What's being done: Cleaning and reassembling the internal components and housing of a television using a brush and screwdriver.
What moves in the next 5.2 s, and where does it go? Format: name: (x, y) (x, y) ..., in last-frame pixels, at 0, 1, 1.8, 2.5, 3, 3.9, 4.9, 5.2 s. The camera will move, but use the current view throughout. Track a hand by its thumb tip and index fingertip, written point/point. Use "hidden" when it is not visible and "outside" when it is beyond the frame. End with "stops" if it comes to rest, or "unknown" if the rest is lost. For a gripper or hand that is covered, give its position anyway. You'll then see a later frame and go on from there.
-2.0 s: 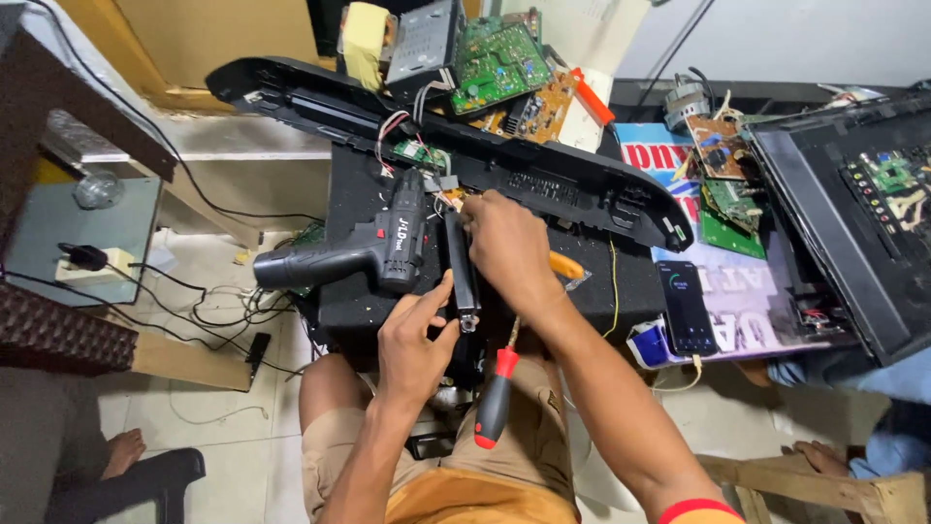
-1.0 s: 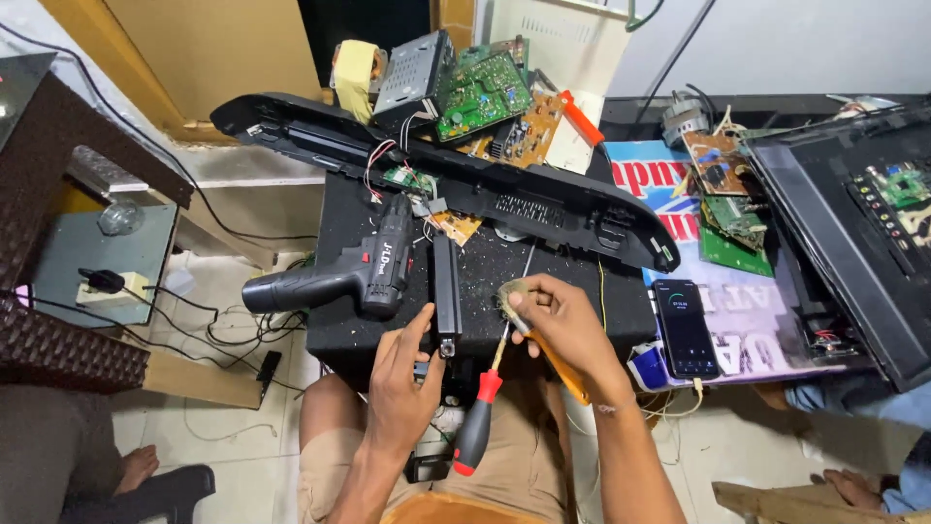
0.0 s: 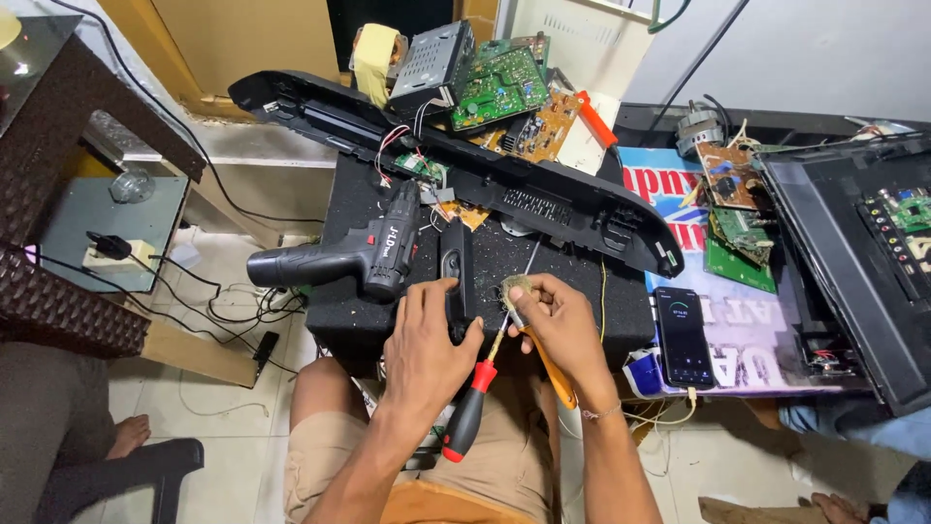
orange-handled paint brush: (541, 346) (540, 345) (537, 344) (539, 278) (539, 264) (536, 224) (532, 296) (540, 265)
black rectangular TV speaker: (457, 277) (479, 276) (469, 270) stops
left hand: (475, 326)/(455, 285) (479, 346)/(484, 285) (465, 331)/(461, 287) (475, 318)/(439, 271) (471, 319)/(444, 276) (469, 316)/(451, 281) stops
right hand: (512, 293)/(507, 288) (513, 292)/(509, 288) (508, 297)/(503, 291) (482, 272)/(477, 259) (485, 259)/(481, 258) (493, 216)/(486, 213) (487, 286)/(476, 279) (493, 258)/(487, 254)

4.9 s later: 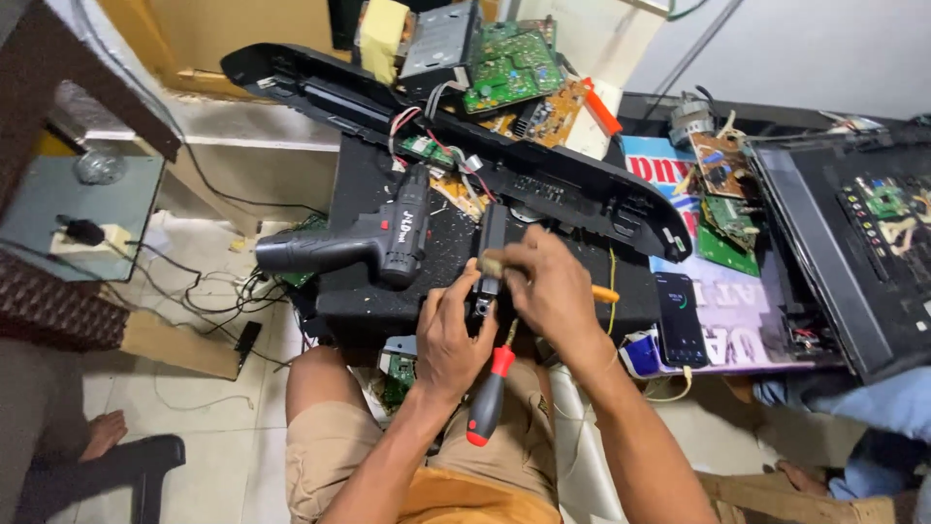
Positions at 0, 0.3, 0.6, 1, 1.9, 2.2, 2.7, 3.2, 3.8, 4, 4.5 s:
orange-handled paint brush: (550, 281) (555, 251) (569, 216) (562, 193) (570, 224) (569, 305) (588, 299) (594, 298) (591, 300) stops
black rectangular TV speaker: (490, 256) (490, 256) (484, 265) (488, 261) (490, 267) (492, 256) (490, 253) (463, 262) (458, 264) stops
left hand: (489, 302)/(478, 273) (492, 302)/(475, 271) (492, 302)/(471, 270) (490, 304)/(471, 269) (491, 312)/(469, 287) (495, 313)/(468, 287) (497, 308)/(470, 277) (452, 316)/(429, 294) (446, 329)/(420, 302) (436, 340)/(415, 318) (385, 382)/(399, 406)
right hand: (504, 272)/(493, 265) (507, 244)/(500, 240) (488, 222)/(485, 220) (486, 207)/(486, 210) (493, 239)/(487, 248) (524, 317)/(511, 315) (565, 256)/(565, 244) (574, 254)/(568, 250) (573, 255)/(566, 253) stops

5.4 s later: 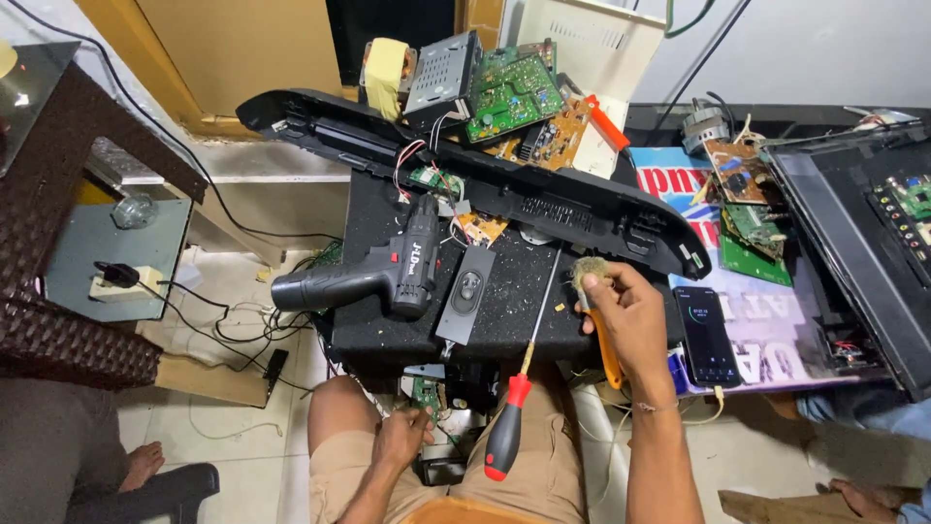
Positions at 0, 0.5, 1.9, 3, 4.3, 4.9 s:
left hand: (432, 406)/(434, 429) (443, 414)/(435, 447) (434, 440)/(449, 445) (433, 444)/(431, 444) (438, 459)/(427, 458) (430, 454)/(435, 450)

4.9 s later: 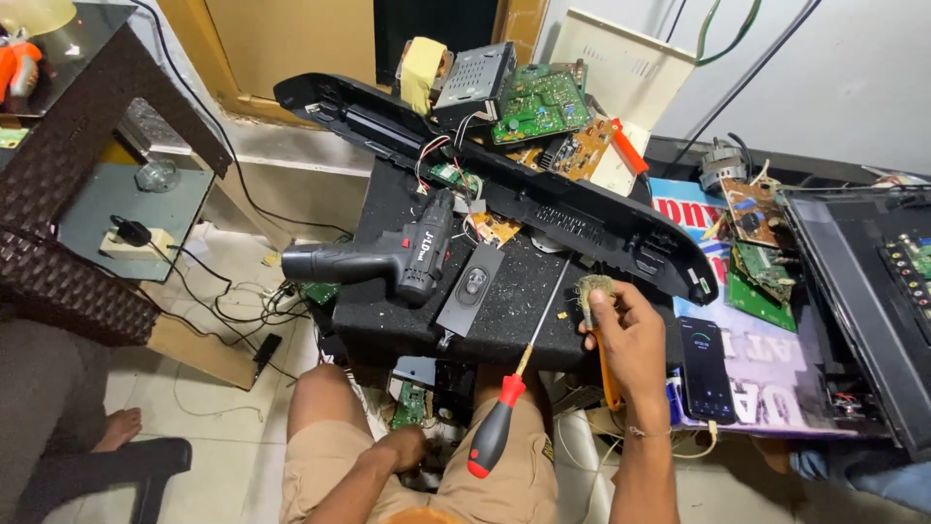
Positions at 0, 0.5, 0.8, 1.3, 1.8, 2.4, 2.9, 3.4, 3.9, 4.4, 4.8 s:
orange-handled paint brush: (602, 342) (600, 340) (600, 341) (600, 342) (599, 342) (600, 338) (592, 299) stops
black rectangular TV speaker: (470, 290) (470, 290) (470, 290) (470, 290) (470, 290) (470, 290) (470, 290) (470, 290) (473, 283) (476, 267) (458, 275)
left hand: (412, 457)/(418, 454) (418, 447)/(427, 449) (416, 445)/(429, 446) (418, 449)/(422, 455) (421, 446)/(428, 442) (432, 434)/(425, 450) (413, 447)/(424, 448) (420, 369)/(413, 387) (490, 328)/(472, 283) (479, 303)/(469, 267) (461, 310)/(448, 279)
right hand: (593, 294)/(585, 294) (591, 292)/(583, 288) (589, 293)/(581, 289) (589, 292)/(582, 288) (588, 292)/(580, 288) (585, 290)/(580, 297) (529, 317)/(536, 272) (573, 310)/(560, 300) (572, 308)/(568, 303) (551, 277)/(546, 277) (507, 231)/(497, 221)

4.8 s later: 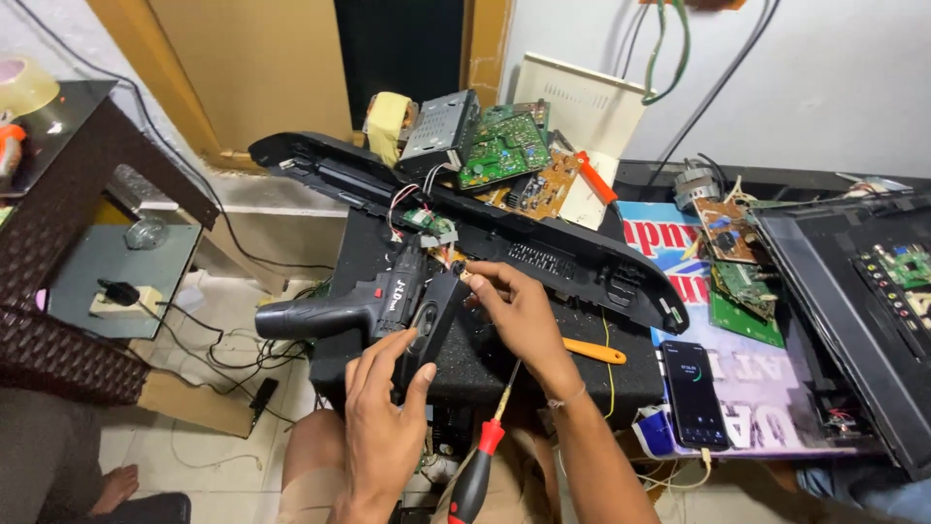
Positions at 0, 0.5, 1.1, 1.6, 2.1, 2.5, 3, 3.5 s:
orange-handled paint brush: (572, 346) (572, 346) (572, 346) (572, 346) (572, 346) (572, 346) (572, 346) (560, 331)
black rectangular TV speaker: (429, 323) (430, 330) (439, 334) (440, 338) (435, 341) (429, 344) (436, 338) (402, 306)
left hand: (426, 364)/(414, 332) (435, 377)/(420, 337) (438, 381)/(422, 342) (440, 395)/(422, 354) (430, 398)/(413, 357) (422, 399)/(404, 358) (452, 365)/(413, 324) (412, 335)/(385, 294)
right hand: (471, 279)/(463, 268) (457, 273)/(452, 266) (461, 276)/(453, 274) (455, 281)/(449, 272) (461, 273)/(450, 273) (461, 276)/(446, 275) (465, 276)/(449, 272) (502, 330)/(505, 295)

